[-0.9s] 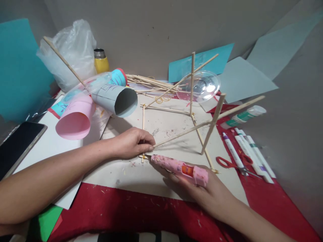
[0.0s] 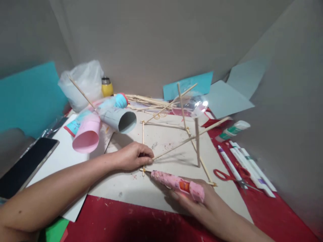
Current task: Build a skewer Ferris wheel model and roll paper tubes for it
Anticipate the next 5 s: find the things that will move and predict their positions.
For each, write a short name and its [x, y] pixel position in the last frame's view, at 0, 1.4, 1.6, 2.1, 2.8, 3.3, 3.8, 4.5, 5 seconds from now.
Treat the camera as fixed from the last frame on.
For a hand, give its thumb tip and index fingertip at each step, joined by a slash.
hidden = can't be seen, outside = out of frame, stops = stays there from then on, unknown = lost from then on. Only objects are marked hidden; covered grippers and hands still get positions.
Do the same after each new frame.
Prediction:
pink hot glue gun: [179, 185] [261, 186] stops
square skewer frame with upright cross: [166, 126] [166, 126] [166, 126] [168, 124] [168, 124] [168, 124] [162, 124] [164, 123] [174, 127]
left hand: [152, 163]/[151, 166] [155, 160]/[150, 164] [155, 161]/[153, 165] [144, 173]/[138, 169] [142, 168]/[138, 171] [142, 168]/[137, 168] [144, 170]/[138, 169] [142, 155]/[140, 159] [146, 158]/[149, 157]
right hand: [171, 192]/[156, 178] [200, 175]/[189, 163] [160, 155]/[157, 152] [162, 154]/[160, 161] [160, 157]/[159, 166] [157, 158]/[155, 167] [156, 159]/[154, 169] [156, 159]/[154, 167] [156, 158]/[152, 165]

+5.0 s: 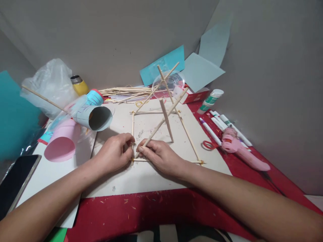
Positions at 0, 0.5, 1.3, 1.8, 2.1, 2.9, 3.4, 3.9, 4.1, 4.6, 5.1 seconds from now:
X-shaped pair of skewers: [166, 117] [163, 115] [165, 116] [171, 121] [171, 120] [180, 119] [179, 118] [177, 117] stops
left hand: [131, 151]/[134, 149] [139, 155]/[143, 150] [139, 154]/[139, 157] [144, 155]/[143, 156] [141, 154]/[139, 152] [186, 159]/[184, 162] [188, 158]/[182, 162] [187, 159]/[183, 163] [187, 158]/[183, 161] [187, 159]/[183, 162] [193, 163]/[187, 161]
right hand: [138, 149]/[137, 156] [150, 158]/[149, 163] [179, 138]/[182, 146] [190, 142]/[198, 150] [193, 145]/[198, 151] [197, 145]/[208, 148] [198, 144]/[206, 150] [196, 144]/[204, 150] [197, 145]/[205, 151] [198, 145]/[208, 151] [195, 146]/[206, 151]

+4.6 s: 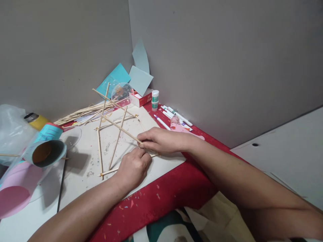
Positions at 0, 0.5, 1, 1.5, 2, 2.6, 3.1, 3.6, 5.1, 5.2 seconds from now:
pink hot glue gun: [183, 130] [183, 130] [183, 130] [183, 130] [183, 130] [183, 130] [183, 130] [183, 130] hidden [146, 181]
X-shaped pair of skewers: [121, 128] [121, 128] [124, 133] [128, 132] [122, 137] [121, 140] [122, 139] [126, 136] [129, 135] [130, 136]
square skewer frame with upright cross: [118, 122] [118, 122] [118, 122] [118, 122] [118, 122] [116, 128] stops
left hand: [147, 159]/[146, 162] [149, 161]/[147, 161] [99, 164]/[101, 166] [112, 168]/[114, 171] [105, 167]/[109, 168] [96, 174]/[95, 179] [102, 177]/[102, 177] [106, 172]/[106, 181] [105, 175]/[106, 180] [103, 177]/[106, 181]
right hand: [143, 146]/[149, 150] [141, 148]/[149, 150] [140, 149]/[150, 154] [142, 152]/[142, 151] [99, 163]/[109, 167] [100, 163]/[108, 167] [102, 163]/[109, 170] [107, 168]/[108, 169] unknown

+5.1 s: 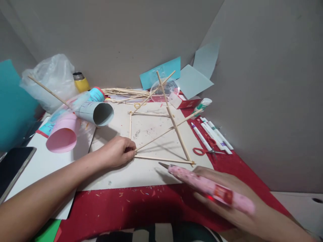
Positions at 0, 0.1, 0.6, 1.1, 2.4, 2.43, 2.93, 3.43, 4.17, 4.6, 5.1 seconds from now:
pink hot glue gun: hidden [185, 177] [158, 166] [154, 162] [155, 166] [155, 166] [155, 168] [156, 168] [205, 157] [227, 152] [227, 159]
X-shaped pair of skewers: [175, 126] [177, 128] [181, 133] [180, 131] [177, 127] [177, 127] [176, 128] [171, 126] [175, 130] [174, 131] [178, 135]
left hand: [134, 153]/[133, 158] [133, 154]/[132, 159] [128, 155]/[133, 159] [127, 155]/[132, 158] [146, 151]/[142, 155] [145, 151]/[142, 155] [144, 152]/[144, 156] [143, 153]/[141, 156] [142, 155]/[140, 158] [144, 154]/[139, 158] [144, 158]/[142, 161]

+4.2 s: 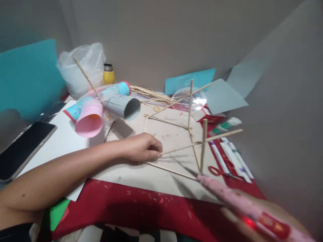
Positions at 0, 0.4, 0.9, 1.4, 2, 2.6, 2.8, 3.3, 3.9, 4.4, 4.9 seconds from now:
pink hot glue gun: [223, 177] [247, 178] [250, 184] stops
X-shaped pair of skewers: [204, 141] [202, 142] [205, 147] [206, 144] [205, 145] [203, 142] [203, 144] [196, 135] [174, 131] [179, 127] [201, 139]
left hand: [159, 157]/[155, 160] [162, 157]/[155, 160] [161, 161]/[158, 163] [142, 153]/[140, 156] [142, 159]/[138, 162] [143, 160]/[139, 162] [143, 161]/[140, 161] [143, 161]/[139, 159] [142, 161]/[142, 154] [140, 163]/[143, 156] [141, 164]/[144, 159]

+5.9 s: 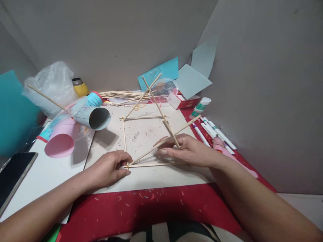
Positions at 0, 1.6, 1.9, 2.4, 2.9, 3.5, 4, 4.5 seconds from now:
X-shaped pair of skewers: [173, 136] [180, 143] [180, 143] [179, 143] [188, 151] [163, 140] [158, 135] [162, 135]
square skewer frame with upright cross: [144, 118] [142, 120] [140, 122] [137, 122] [138, 121] [148, 119] [154, 120] [154, 125]
left hand: [129, 172]/[132, 166] [128, 173]/[131, 168] [128, 174]/[131, 169] [128, 175]/[129, 170] [128, 175]/[131, 170] [132, 174]/[129, 171] [135, 174]/[129, 170] [124, 181]/[123, 172]

